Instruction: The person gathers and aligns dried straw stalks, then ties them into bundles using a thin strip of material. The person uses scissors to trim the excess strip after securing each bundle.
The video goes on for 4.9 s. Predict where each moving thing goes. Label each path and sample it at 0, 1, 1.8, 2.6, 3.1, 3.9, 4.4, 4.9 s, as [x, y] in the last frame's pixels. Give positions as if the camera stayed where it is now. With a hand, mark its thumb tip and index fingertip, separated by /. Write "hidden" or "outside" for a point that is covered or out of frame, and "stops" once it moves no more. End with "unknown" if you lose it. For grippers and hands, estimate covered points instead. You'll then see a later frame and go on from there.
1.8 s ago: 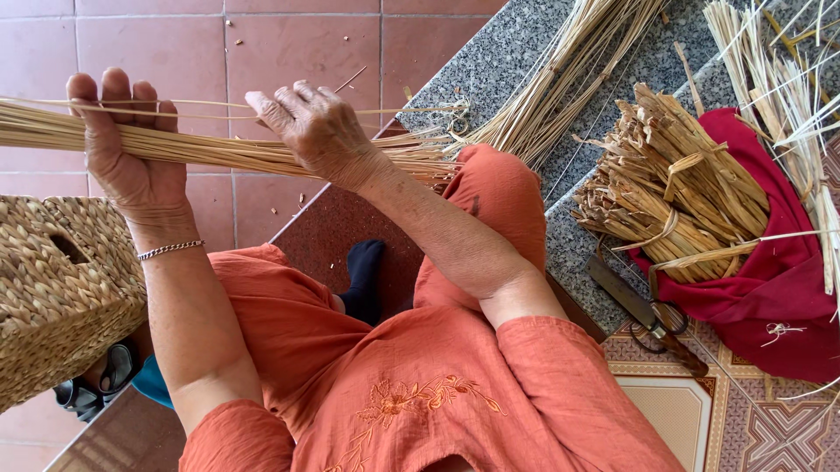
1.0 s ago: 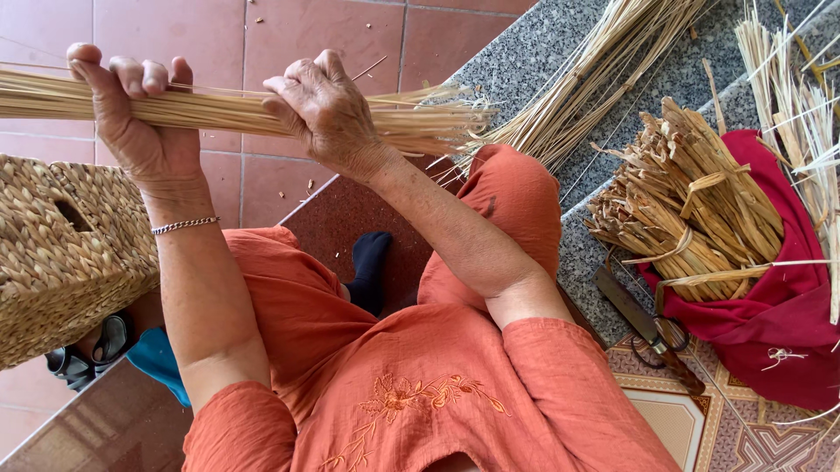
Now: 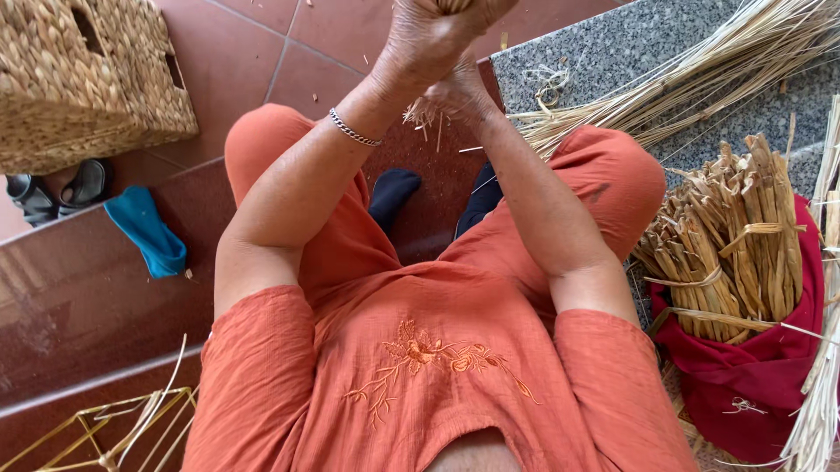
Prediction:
long pale straw bundle: [449, 10] [437, 48] outside outside outside outside outside outside
left hand: [501, 12]/[485, 21] [485, 50]/[471, 50] outside outside outside [524, 21]/outside outside/[483, 2] outside
right hand: [393, 62]/[409, 29] [392, 102]/[401, 79] [407, 67]/[405, 69] [421, 40]/[426, 67] [418, 50]/[428, 88] [437, 21]/[438, 50] [393, 36]/[403, 21] [637, 184]/[640, 182]

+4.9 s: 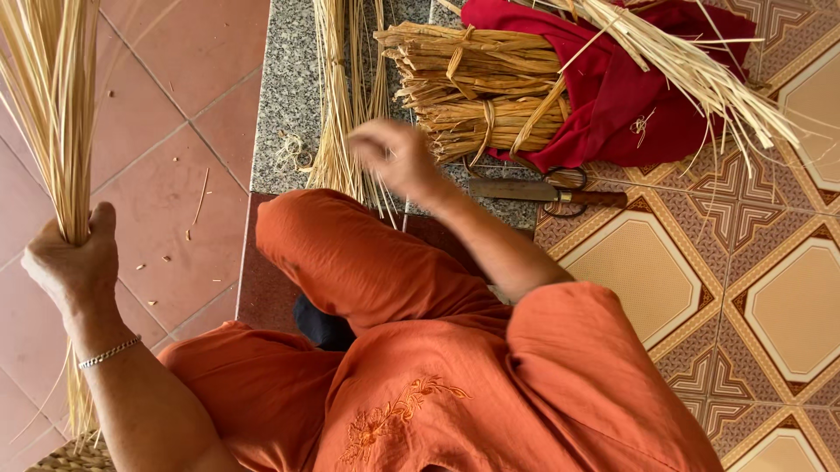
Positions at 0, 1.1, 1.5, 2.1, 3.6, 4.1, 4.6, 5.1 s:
long pale straw bundle: [73, 216] [119, 163] [100, 189] [132, 181] [163, 138] [177, 147] [173, 153] [116, 148]
thin brown tying strip: hidden hidden [406, 160] [422, 146] [175, 151] [183, 141] [155, 131] [110, 152]
left hand: [102, 224]/[98, 237] [107, 171]/[147, 187] [92, 194]/[134, 218] [104, 181]/[156, 195] [150, 147]/[150, 138] [176, 160]/[167, 153] [182, 165]/[170, 159] [118, 156]/[111, 149]
right hand: [352, 146]/[352, 143] [426, 103]/[425, 108] [389, 201]/[406, 207] [418, 168]/[426, 153] [200, 173]/[188, 170] [151, 124]/[164, 115] [164, 128]/[129, 78] [97, 101]/[150, 112]

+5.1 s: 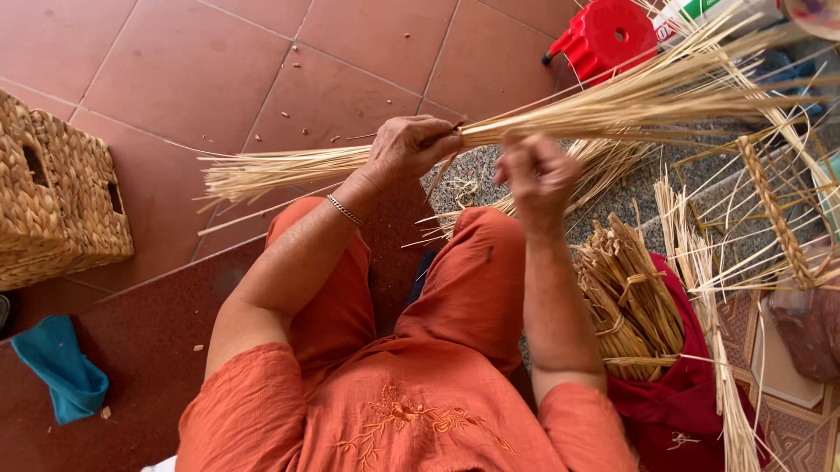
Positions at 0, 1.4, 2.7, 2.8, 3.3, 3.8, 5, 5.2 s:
long pale straw bundle: [462, 136] [411, 253] [429, 260] [428, 259] [425, 257] [425, 257] [391, 274] [384, 273]
thin brown tying strip: [457, 134] [411, 255] [394, 233] [394, 236] [383, 238] [401, 222] [376, 238] [363, 237]
left hand: [460, 142]/[456, 131] [409, 231]/[400, 229] [417, 261]/[424, 259] [417, 266]/[424, 258] [421, 250]/[409, 243] [413, 229]/[409, 229] [382, 250]/[379, 256] [373, 244]/[363, 253]
right hand: [512, 130]/[511, 155] [397, 304]/[404, 306] [431, 257]/[437, 244] [421, 267]/[429, 256] [427, 254]/[431, 245] [437, 265]/[448, 268] [409, 294]/[415, 295] [399, 296]/[405, 299]

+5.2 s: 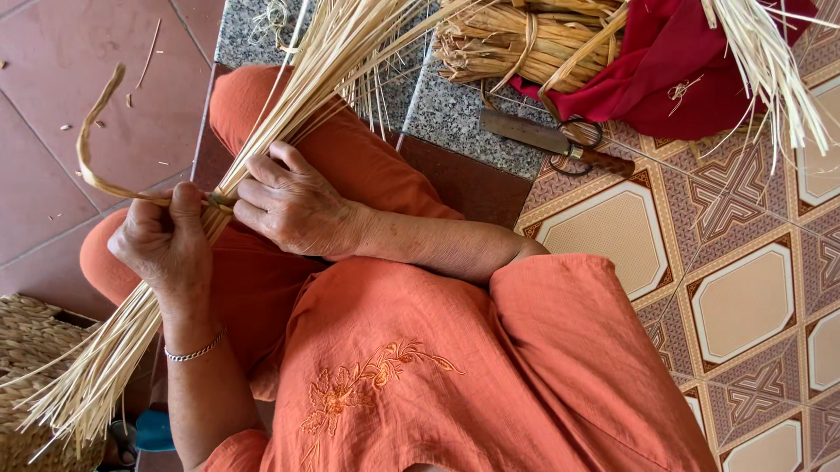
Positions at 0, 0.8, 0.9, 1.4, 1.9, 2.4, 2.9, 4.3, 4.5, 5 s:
long pale straw bundle: [220, 202] [211, 215] [211, 214] [210, 214] [233, 175] [204, 161] [186, 165] [213, 180] [200, 189] [213, 191]
thin brown tying strip: [147, 197] [142, 208] [141, 204] [153, 212] [185, 168] [152, 153] [112, 137] [172, 176] [185, 185] [216, 190]
black metal scissors: [571, 147] [571, 147] [571, 147] [571, 147] [534, 143] [466, 161] [70, 288] [548, 122] [539, 122] [517, 132]
wooden-handled knife: [555, 142] [550, 143] [552, 144] [522, 179] [513, 164] stops
left hand: [187, 183]/[191, 200] [155, 201]/[172, 206] [159, 196]/[173, 202] [137, 205]/[155, 207] [156, 161]/[163, 157] [112, 144]/[133, 139] [107, 137]/[122, 143] [109, 157]/[140, 157] [136, 167]/[131, 145] [158, 258]/[132, 245]
right hand: [246, 215]/[257, 210] [561, 165]/[571, 141] [569, 172]/[578, 151] [545, 182]/[554, 175] [551, 145]/[559, 120] [537, 144]/[509, 124] [249, 148]/[252, 226] [548, 145]/[552, 106] [540, 140]/[550, 103] [349, 110]/[338, 65]

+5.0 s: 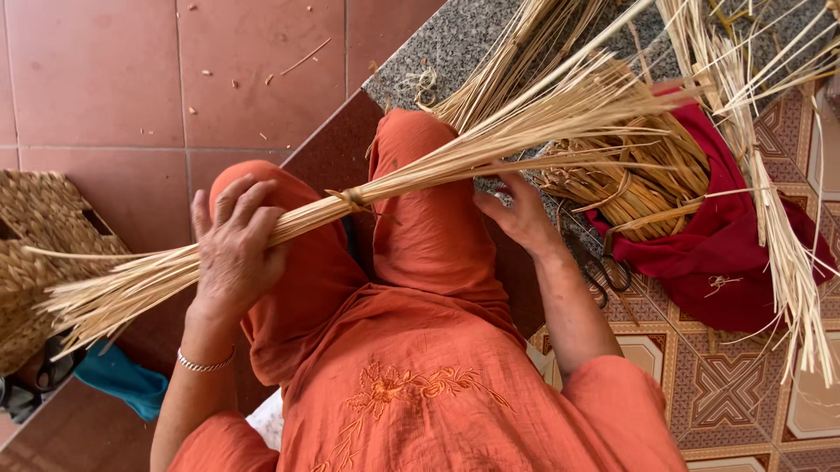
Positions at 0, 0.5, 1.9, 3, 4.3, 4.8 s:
long pale straw bundle: [349, 201] [130, 59] [175, 120] stops
thin brown tying strip: [352, 201] [131, 55] [175, 120] stops
thick tan straw bundle: [525, 39] [525, 39] [525, 39] [525, 39] outside outside
left hand: [285, 230]/[279, 212] [157, 132]/[132, 135] [306, 92]/[306, 78] [295, 133]/[298, 124] [301, 117]/[302, 108] [326, 49]/[315, 16]
right hand: [479, 194]/[484, 159] [404, 99]/[407, 83] [537, 64]/[550, 63] [536, 91]/[543, 88] [507, 50]/[514, 46] outside

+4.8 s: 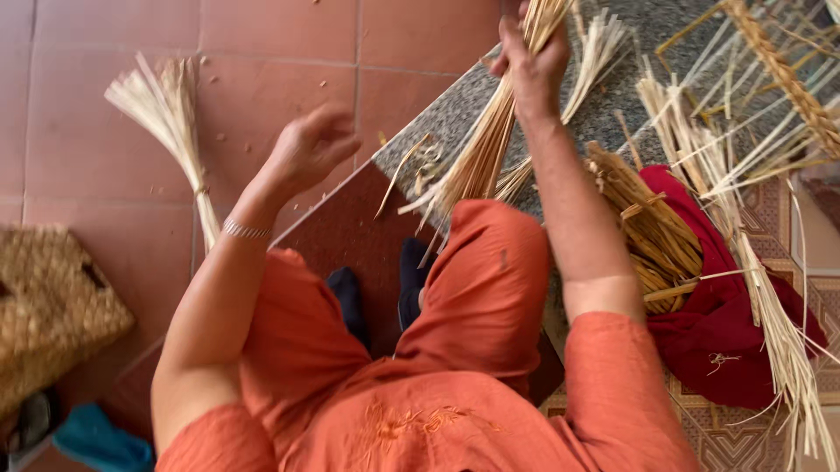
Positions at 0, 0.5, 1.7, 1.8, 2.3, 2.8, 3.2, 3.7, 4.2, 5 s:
thick tan straw bundle: [525, 46] [360, 170] [355, 194] [352, 196] [321, 192] [274, 203] [322, 198] [353, 200] [355, 194] [348, 185]
right hand: [507, 29]/[523, 10] [322, 130]/[340, 103] [344, 210]/[336, 185] [351, 191]/[332, 179] [321, 255]/[328, 249] [300, 264]/[296, 202] [329, 230]/[313, 250] [387, 226]/[362, 252] [355, 254]/[330, 249] [355, 222]/[343, 244]

